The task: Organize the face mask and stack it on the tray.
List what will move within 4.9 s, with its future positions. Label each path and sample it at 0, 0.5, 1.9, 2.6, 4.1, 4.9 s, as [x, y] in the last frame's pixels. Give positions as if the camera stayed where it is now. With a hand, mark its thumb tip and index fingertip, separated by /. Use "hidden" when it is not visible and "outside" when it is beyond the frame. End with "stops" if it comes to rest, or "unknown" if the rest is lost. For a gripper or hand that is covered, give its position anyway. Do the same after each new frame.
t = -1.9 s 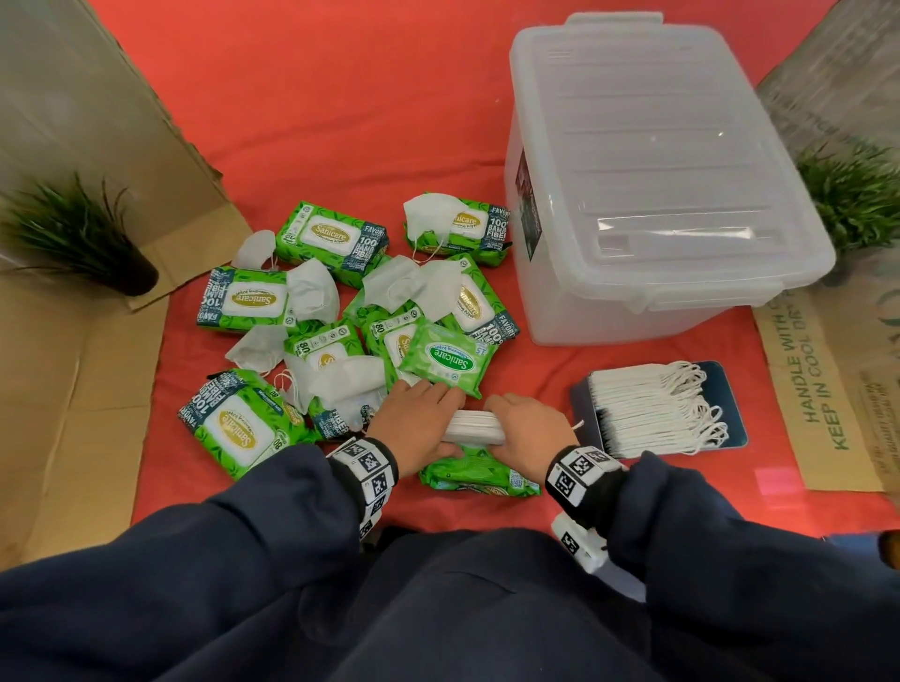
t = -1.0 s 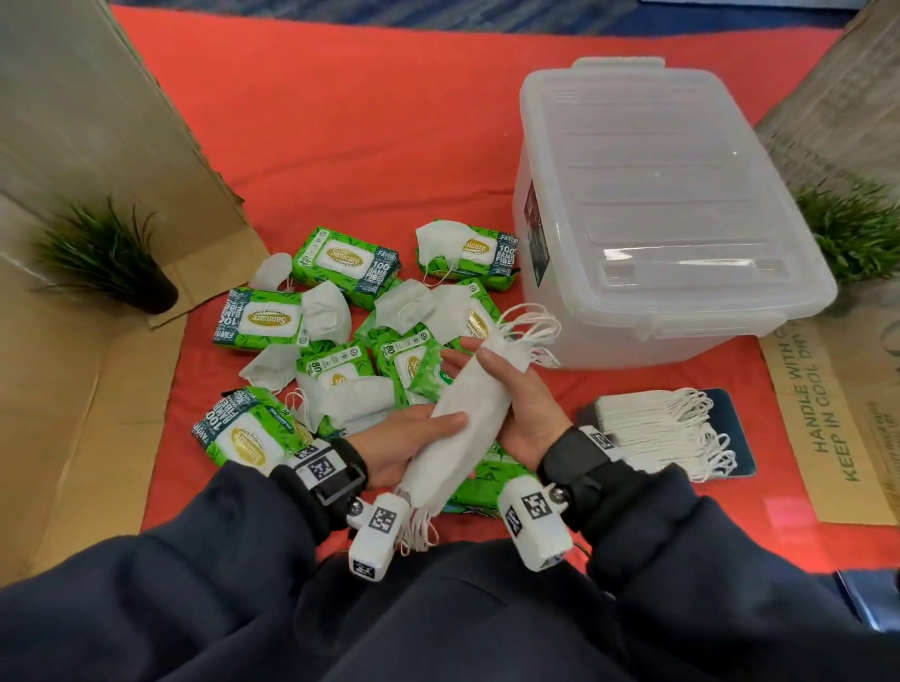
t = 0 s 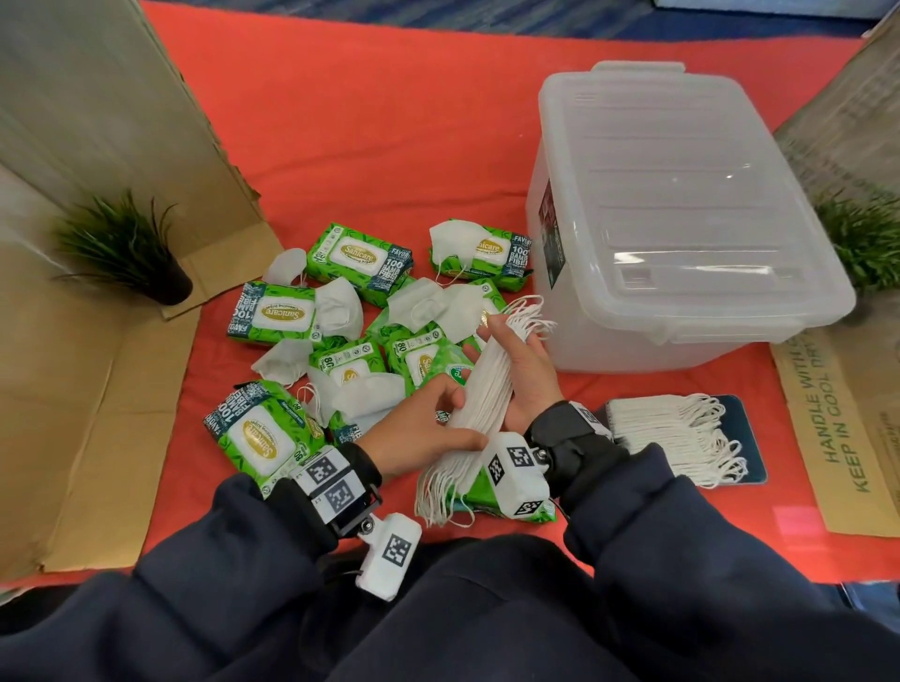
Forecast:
bundle of folded white face masks: [482, 404] [476, 404] [476, 383] [490, 420] [426, 437] [383, 328]
left hand: [487, 440]/[460, 410] [442, 482]/[463, 365] [473, 398]/[486, 386] [461, 437]/[467, 400] [444, 440]/[442, 427] [403, 314]/[399, 292]
right hand: [483, 325]/[490, 323] [484, 314]/[487, 316] [484, 309]/[490, 288] [585, 413]/[571, 397] [541, 335]/[568, 338] [437, 306]/[435, 283]

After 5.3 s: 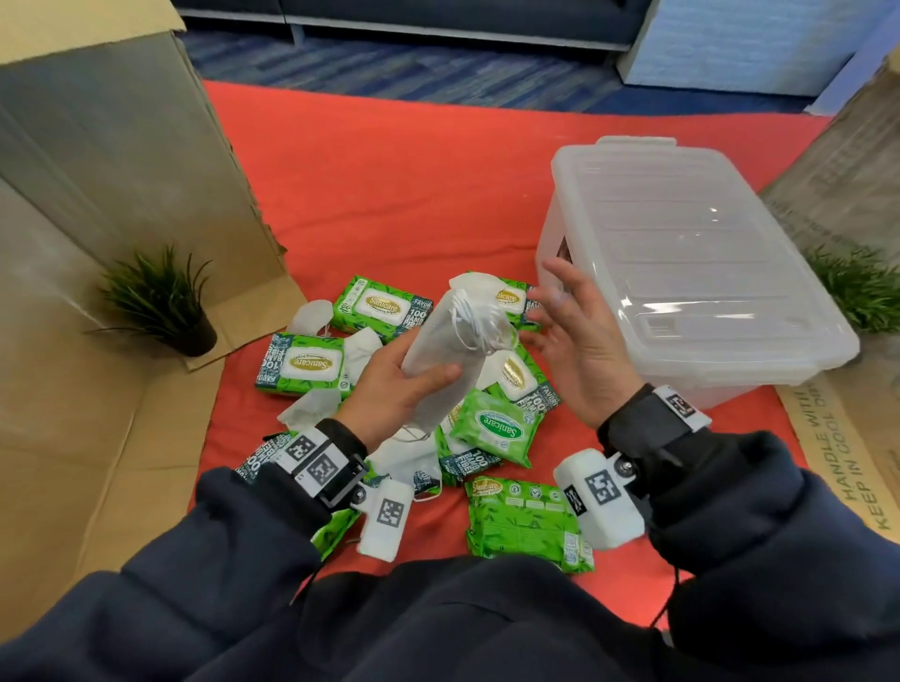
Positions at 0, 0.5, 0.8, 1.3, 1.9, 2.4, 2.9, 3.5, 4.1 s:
bundle of folded white face masks: [444, 354] [477, 398] [486, 401] [498, 410] [512, 382] [497, 364] [516, 399] [633, 461] [764, 473]
left hand: [458, 368]/[455, 336] [497, 392]/[505, 383] [500, 390]/[510, 388] [512, 414]/[514, 407] [386, 394]/[390, 409] [445, 400]/[459, 383] [480, 404]/[465, 410] [613, 470]/[597, 439] [749, 513]/[744, 464]
right hand: [538, 293]/[540, 264] [489, 362]/[474, 330] [506, 381]/[481, 333] [491, 362]/[496, 341] [544, 351]/[546, 342] [489, 353]/[489, 331] [525, 367]/[539, 351] [645, 420]/[650, 407] [773, 461]/[752, 445]

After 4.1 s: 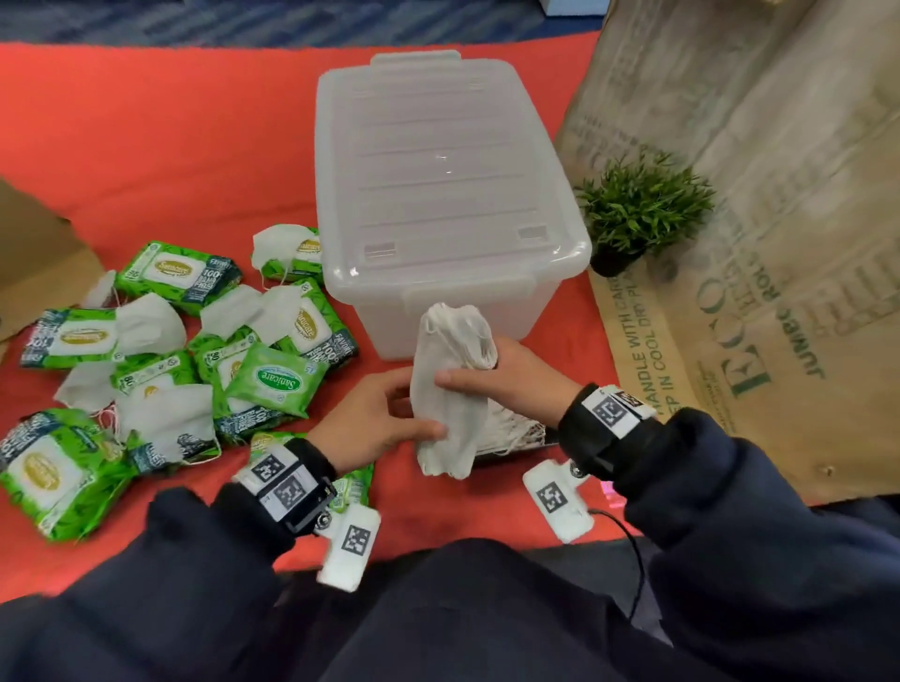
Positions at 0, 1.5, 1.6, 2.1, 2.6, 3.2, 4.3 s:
bundle of folded white face masks: [451, 391] [458, 368] [462, 368] [496, 382] [480, 391] [475, 393] [470, 396]
large row of stacked white face masks: [506, 427] [457, 442] [456, 441] [480, 436] [478, 435] [475, 433] [469, 439]
left hand: [443, 433]/[450, 385] [440, 398]/[440, 362] [449, 399]/[445, 357] [468, 376]/[470, 371] [439, 400]/[453, 403] [416, 404]/[402, 411] [439, 427]/[412, 415]
right hand: [437, 376]/[433, 363] [477, 476]/[442, 409] [475, 476]/[442, 407] [502, 459]/[483, 398] [522, 392]/[505, 384] [516, 393]/[509, 396] [456, 425]/[466, 422]

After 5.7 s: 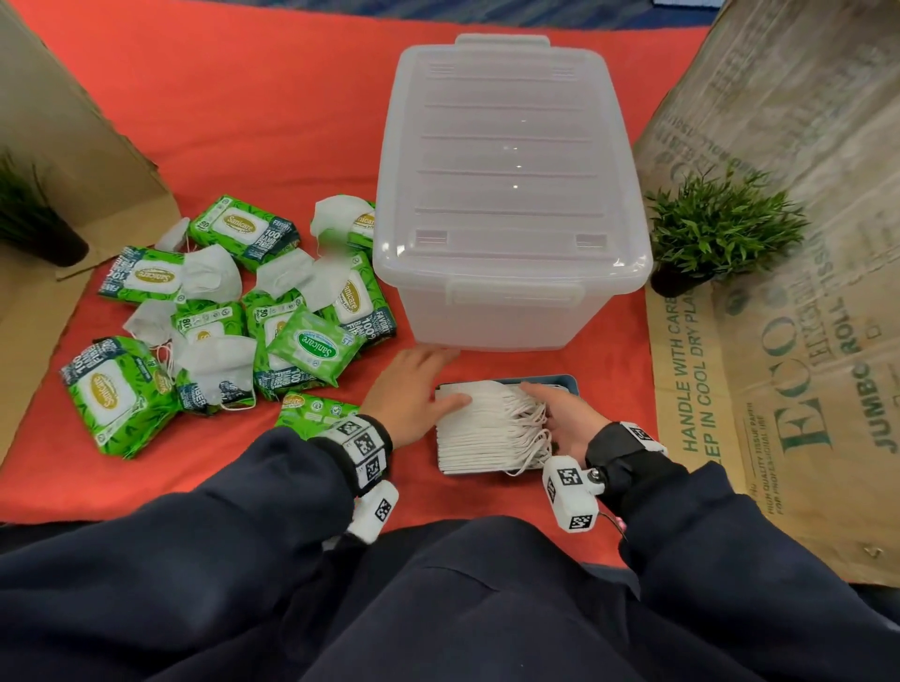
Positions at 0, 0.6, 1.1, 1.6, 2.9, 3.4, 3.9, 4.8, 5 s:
large row of stacked white face masks: [487, 427] [505, 426] [502, 427] [487, 395] stops
white folded face mask: [219, 363] [219, 363] [219, 363] [219, 363] [157, 346] [25, 240] [152, 273] [47, 242] [47, 242]
left hand: [468, 395]/[458, 355] [495, 479]/[486, 379] [474, 471]/[471, 384] [408, 425]/[393, 382] [180, 349]/[189, 337] [145, 267]/[160, 271] [238, 306]/[240, 313] [156, 349]/[173, 324] [170, 338]/[171, 323]
right hand: [518, 394]/[510, 411] [547, 390]/[544, 400] [551, 388]/[547, 397] [519, 368]/[531, 379] [212, 331]/[225, 332] [164, 287]/[172, 261] [292, 322]/[300, 319] [329, 282]/[363, 276] [324, 288]/[363, 272]

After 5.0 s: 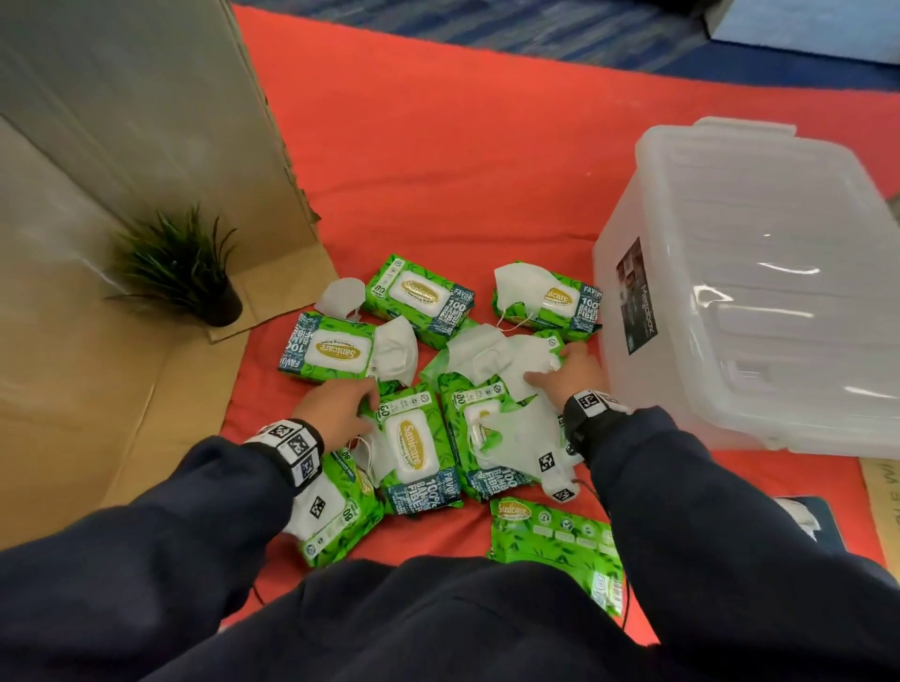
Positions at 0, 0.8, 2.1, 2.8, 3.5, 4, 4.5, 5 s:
white folded face mask: [529, 363] [541, 351] [463, 425] [465, 425] [458, 428] [458, 432] [465, 446] [494, 485]
left hand: [368, 429]/[371, 412] [346, 411]/[361, 408] [472, 406]/[462, 365] [453, 403]/[441, 401] [448, 404]/[437, 399] [449, 409]/[436, 402] [461, 418]/[446, 417] [462, 488]/[450, 481]
right hand: [526, 375]/[561, 356] [564, 365]/[546, 345] [488, 380]/[480, 392] [481, 419]/[490, 418] [484, 430]/[483, 424] [482, 429]/[479, 428] [488, 442]/[490, 443] [528, 485]/[527, 484]

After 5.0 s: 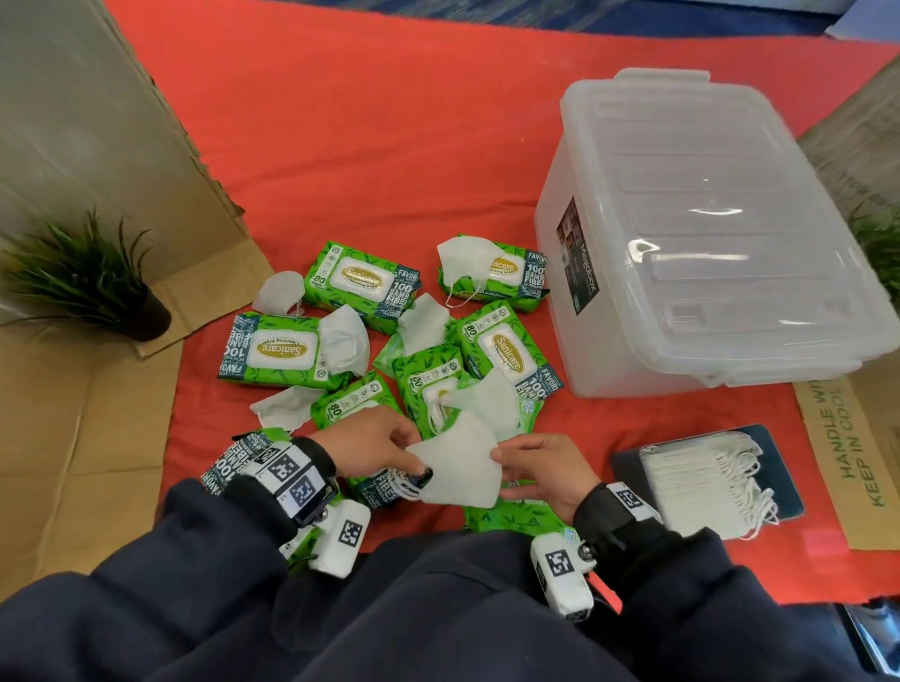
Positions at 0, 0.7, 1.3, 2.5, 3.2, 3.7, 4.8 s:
white folded face mask: [458, 463] [487, 407] [484, 408] [495, 411] [484, 412] stops
white folded face mask: [423, 323] [423, 323] [423, 323] [423, 323] [423, 323] [429, 327] [400, 343]
white folded face mask: [465, 259] [465, 259] [465, 259] [465, 259] [465, 259] [461, 258] [472, 286]
left hand: [426, 470]/[414, 465] [437, 410]/[428, 406] [438, 413]/[426, 411] [487, 425]/[495, 396] [466, 361]/[466, 353] [431, 305]/[436, 296] [376, 323]/[375, 320]
right hand: [492, 457]/[491, 456] [515, 406]/[524, 402] [512, 407]/[519, 404] [504, 400]/[513, 398] [500, 376]/[514, 367] [468, 227]/[467, 212] [449, 277]/[481, 279]

